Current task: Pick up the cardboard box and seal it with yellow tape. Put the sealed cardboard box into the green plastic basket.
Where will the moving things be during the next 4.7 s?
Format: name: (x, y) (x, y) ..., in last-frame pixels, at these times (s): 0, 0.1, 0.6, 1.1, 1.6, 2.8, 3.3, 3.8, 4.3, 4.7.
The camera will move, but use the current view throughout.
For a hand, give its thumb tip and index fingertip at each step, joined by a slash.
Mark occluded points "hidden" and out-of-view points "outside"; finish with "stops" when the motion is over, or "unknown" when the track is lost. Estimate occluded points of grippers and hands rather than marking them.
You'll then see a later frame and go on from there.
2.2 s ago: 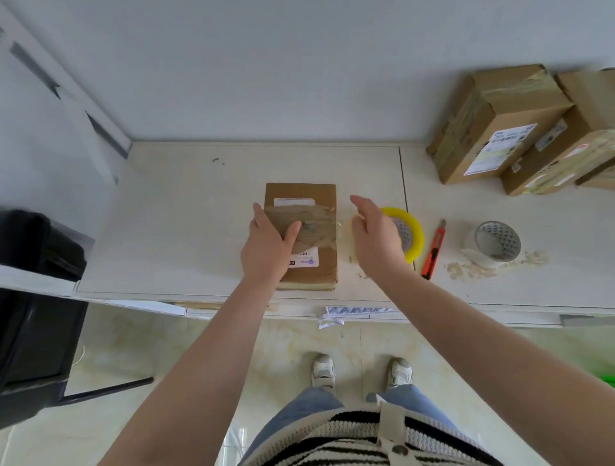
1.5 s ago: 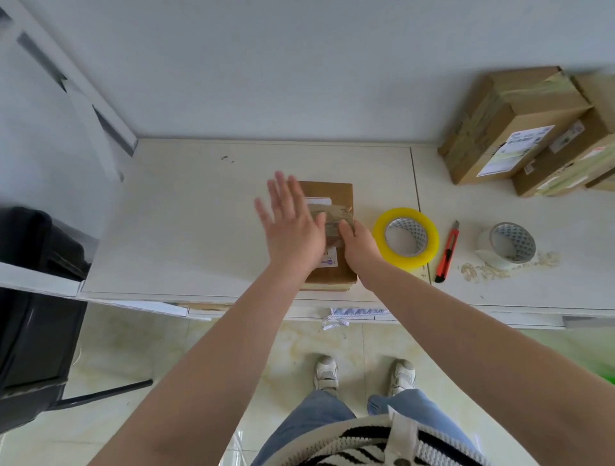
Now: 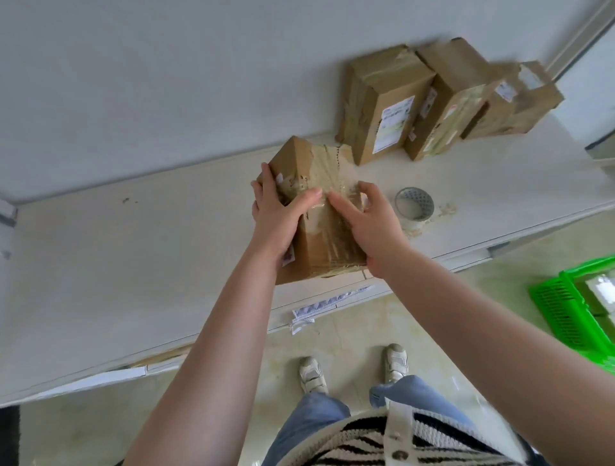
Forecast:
cardboard box with a torn white label: (317, 213) (341, 211) (514, 223) outside outside (588, 301) (575, 305) (595, 300) (603, 305) (603, 305)
left hand: (321, 186)/(267, 163) (355, 184)/(301, 156) (606, 190)/(590, 196) outside outside outside outside outside outside outside
right hand: (330, 189)/(349, 184) (367, 189)/(380, 183) outside/(611, 209) outside outside outside outside outside outside outside

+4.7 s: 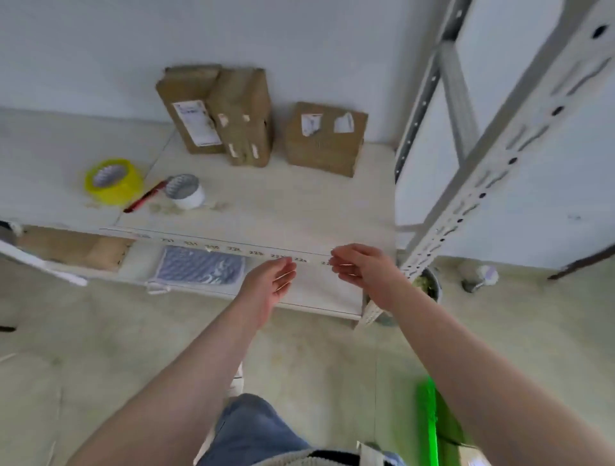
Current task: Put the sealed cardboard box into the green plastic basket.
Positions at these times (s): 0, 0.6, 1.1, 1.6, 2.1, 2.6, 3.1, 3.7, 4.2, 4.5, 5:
cardboard box with a scuffed strip and small hole: (243, 115) (243, 115) (255, 120) (175, 106) (60, 116) (29, 162) (46, 163) (54, 165) stops
yellow tape roll: (113, 181) (113, 181) (113, 181) (113, 181) (113, 181) (113, 178) (120, 171) (26, 138) (14, 133) (28, 130) (29, 134)
left hand: (287, 263)/(293, 263) (185, 137)/(184, 137) (229, 120)/(221, 106) (143, 72)/(144, 77) (10, 94)/(37, 109) (14, 150)/(18, 154) (35, 150)/(48, 158) outside/(13, 121) outside outside outside
right hand: (334, 250)/(332, 254) (229, 130)/(249, 140) (248, 117)/(250, 122) (188, 75)/(194, 71) (52, 106)/(73, 115) (86, 181)/(100, 182) (96, 174)/(109, 167) outside/(8, 134) outside (4, 118)/(33, 128) outside/(38, 132)

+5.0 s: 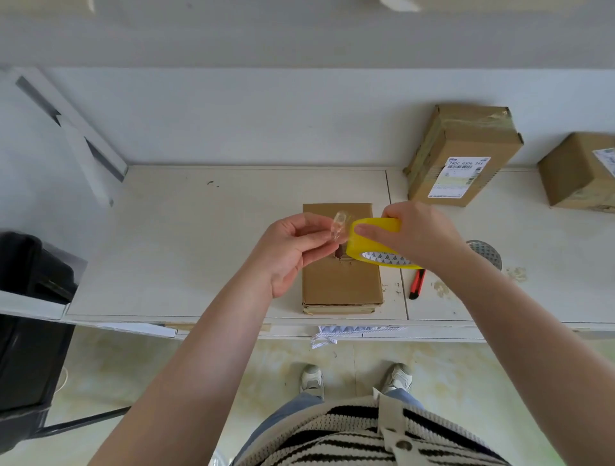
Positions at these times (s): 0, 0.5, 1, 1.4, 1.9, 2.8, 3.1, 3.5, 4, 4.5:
yellow tape roll: (386, 243) (380, 243) (401, 241) (380, 226) (376, 225) (375, 226) (380, 229) (396, 227) (380, 245) (364, 246)
left hand: (329, 238)/(335, 227) (331, 229)/(333, 231) (267, 205)/(270, 209) (345, 203)/(345, 192) (337, 216)/(336, 219) (324, 226)/(342, 209) (339, 231)/(341, 227) (325, 224)/(327, 226) (300, 240)/(296, 236) (300, 248)/(289, 242)
right hand: (355, 223)/(389, 236) (351, 222)/(391, 238) (376, 221)/(412, 235) (357, 221)/(391, 221) (356, 231)/(377, 220) (361, 230)/(381, 223) (364, 230)/(387, 229) (368, 218)/(406, 223) (337, 219)/(374, 229) (322, 215)/(354, 219)

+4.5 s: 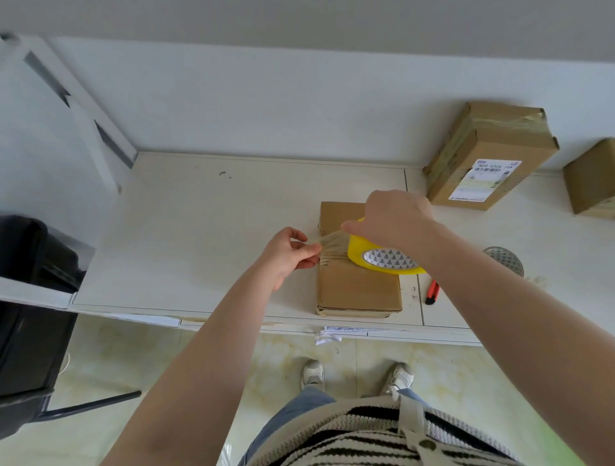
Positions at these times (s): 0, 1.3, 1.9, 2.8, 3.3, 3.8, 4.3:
cardboard box with a scuffed strip and small hole: (357, 259) (360, 258) (360, 259) (364, 260) (360, 258) (359, 258) (338, 253)
yellow tape roll: (387, 250) (440, 253) (430, 271) (429, 271) (428, 271) (428, 271) (410, 254)
left hand: (318, 248)/(306, 241) (319, 237)/(314, 257) (322, 237)/(316, 259) (364, 216)/(346, 176) (373, 243)/(363, 206) (378, 240)/(361, 205) (353, 236)/(314, 195)
right hand: (345, 215)/(378, 221) (383, 231)/(430, 238) (380, 251)/(418, 258) (380, 250)/(419, 260) (380, 251)/(418, 261) (382, 246)/(418, 262) (370, 230)/(407, 242)

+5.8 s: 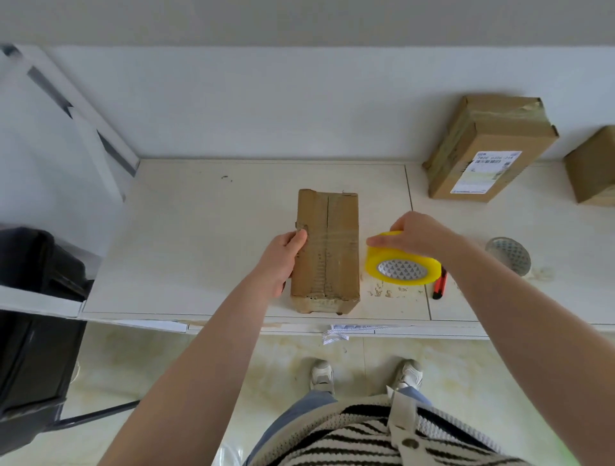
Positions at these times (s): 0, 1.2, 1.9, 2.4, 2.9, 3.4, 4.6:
cardboard box with a scuffed strip and small hole: (327, 250) (352, 249) (344, 257) (349, 259) (351, 257) (351, 257) (311, 247)
yellow tape roll: (402, 259) (423, 250) (371, 238) (428, 248) (421, 265) (421, 266) (412, 241)
left hand: (304, 231)/(316, 239) (377, 232)/(346, 192) (307, 233)/(315, 253) (310, 235)/(310, 262) (313, 234)/(304, 228) (367, 235)/(343, 201) (330, 226)/(285, 203)
right hand: (363, 240)/(395, 249) (407, 225)/(420, 242) (332, 210)/(370, 224) (371, 237)/(412, 230) (374, 249)/(404, 256) (374, 248)/(407, 256) (356, 214)/(406, 215)

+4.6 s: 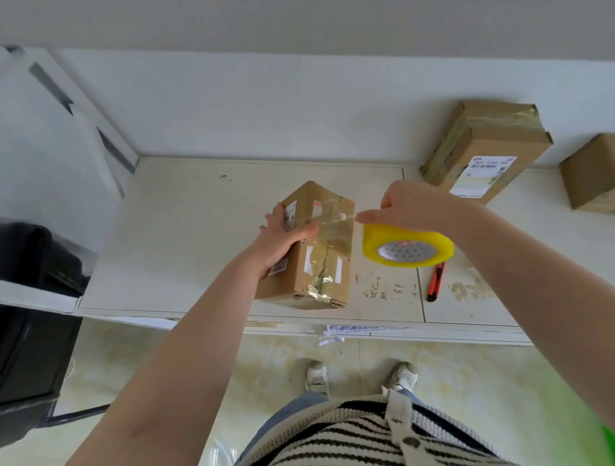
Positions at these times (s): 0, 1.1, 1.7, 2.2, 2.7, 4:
cardboard box with a scuffed strip and small hole: (307, 247) (314, 249) (308, 249) (337, 243) (333, 250) (335, 258)
yellow tape roll: (406, 243) (376, 250) (403, 260) (409, 231) (375, 227) (403, 263)
left hand: (326, 226)/(283, 203) (306, 224)/(287, 223) (344, 229)/(297, 192) (328, 216)/(286, 197) (291, 239)/(305, 253) (310, 233)/(297, 203)
right hand: (352, 215)/(401, 217) (332, 232)/(364, 240) (362, 233)/(399, 248) (365, 199)/(409, 209) (329, 212)/(372, 211) (362, 244)/(392, 254)

